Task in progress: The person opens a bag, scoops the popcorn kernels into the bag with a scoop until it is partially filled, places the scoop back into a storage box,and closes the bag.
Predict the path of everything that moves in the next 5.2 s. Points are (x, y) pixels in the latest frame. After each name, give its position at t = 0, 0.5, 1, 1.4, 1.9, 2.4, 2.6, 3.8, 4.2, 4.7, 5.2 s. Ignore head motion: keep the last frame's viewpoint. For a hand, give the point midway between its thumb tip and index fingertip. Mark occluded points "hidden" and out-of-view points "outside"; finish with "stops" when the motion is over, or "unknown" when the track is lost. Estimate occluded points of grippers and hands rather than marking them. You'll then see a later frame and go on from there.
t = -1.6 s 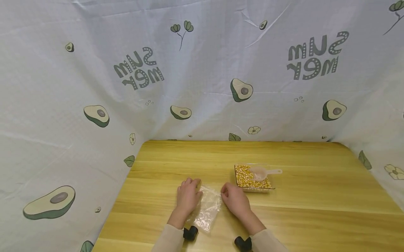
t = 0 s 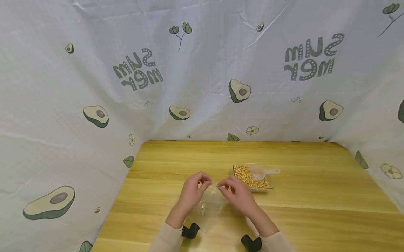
small clear plastic zip bag: (210, 201) (213, 193) (212, 180) (214, 180) (215, 182) (214, 182) (213, 181) (214, 187) (214, 188) (220, 188) (221, 188)
left hand: (219, 183) (217, 178) (226, 182) (229, 182) (232, 181) (229, 183) (228, 183) (227, 183) (227, 183) (223, 182) (218, 183)
right hand: (226, 189) (231, 185) (233, 182) (231, 183) (230, 185) (229, 188) (229, 187) (228, 182) (228, 183) (234, 181) (238, 179)

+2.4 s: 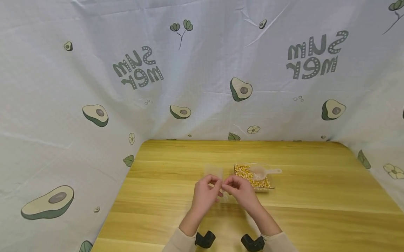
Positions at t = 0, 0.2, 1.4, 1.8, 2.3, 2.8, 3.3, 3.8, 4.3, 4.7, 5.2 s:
small clear plastic zip bag: (215, 182) (214, 181) (215, 187) (215, 188) (221, 188) stops
left hand: (230, 183) (230, 184) (228, 183) (228, 183) (224, 182) (219, 183) (224, 182) (230, 178) (226, 177) (224, 177) (222, 177)
right hand: (230, 188) (230, 187) (229, 182) (229, 183) (235, 181) (240, 179) (238, 179) (235, 181) (234, 183) (235, 180) (239, 177)

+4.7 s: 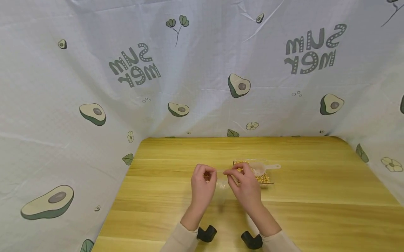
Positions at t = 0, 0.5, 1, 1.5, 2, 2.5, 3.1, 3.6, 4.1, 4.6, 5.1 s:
small clear plastic zip bag: (220, 187) (222, 184) (221, 184) (220, 184) (221, 184) (221, 185) (220, 185) (219, 181) (221, 181) stops
right hand: (234, 177) (238, 173) (235, 176) (228, 176) (231, 174) (234, 179) (232, 180) (233, 175) (235, 175) (253, 168) (295, 167)

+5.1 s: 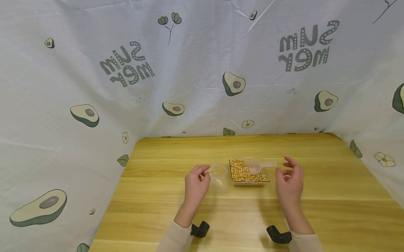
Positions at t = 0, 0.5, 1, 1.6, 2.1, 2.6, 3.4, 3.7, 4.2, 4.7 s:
translucent plastic scoop: (256, 166) (256, 166) (256, 166) (256, 166) (256, 166) (256, 166) (262, 180) (262, 180) (264, 182) (268, 182)
clear storage box of popcorn kernels: (249, 172) (249, 172) (249, 172) (250, 174) (252, 181) (254, 186) stops
right hand: (291, 164) (279, 171) (275, 170) (275, 171) (278, 177) (280, 182) (283, 180) (282, 182) (284, 182) (290, 183)

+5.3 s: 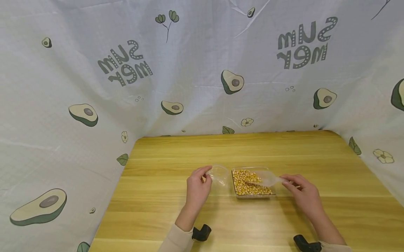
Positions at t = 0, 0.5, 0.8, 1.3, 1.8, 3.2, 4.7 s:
translucent plastic scoop: (266, 178) (265, 179) (266, 179) (266, 179) (267, 178) (241, 169) (235, 172)
left hand: (218, 172) (217, 173) (218, 172) (218, 173) (219, 173) (224, 173) (226, 174)
right hand: (291, 180) (292, 180) (293, 181) (295, 182) (297, 180) (274, 170) (263, 170)

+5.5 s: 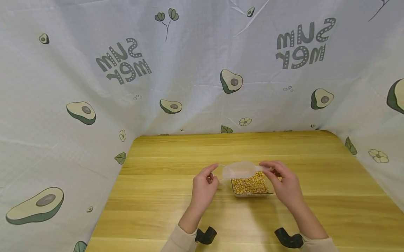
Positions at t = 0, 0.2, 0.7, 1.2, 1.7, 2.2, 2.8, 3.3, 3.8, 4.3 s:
translucent plastic scoop: (242, 169) (248, 166) (262, 172) (269, 177) (269, 177) (263, 177) (258, 178) stops
right hand: (271, 169) (277, 167) (290, 173) (297, 178) (297, 178) (289, 179) (279, 180) (279, 180) (281, 181) (283, 181)

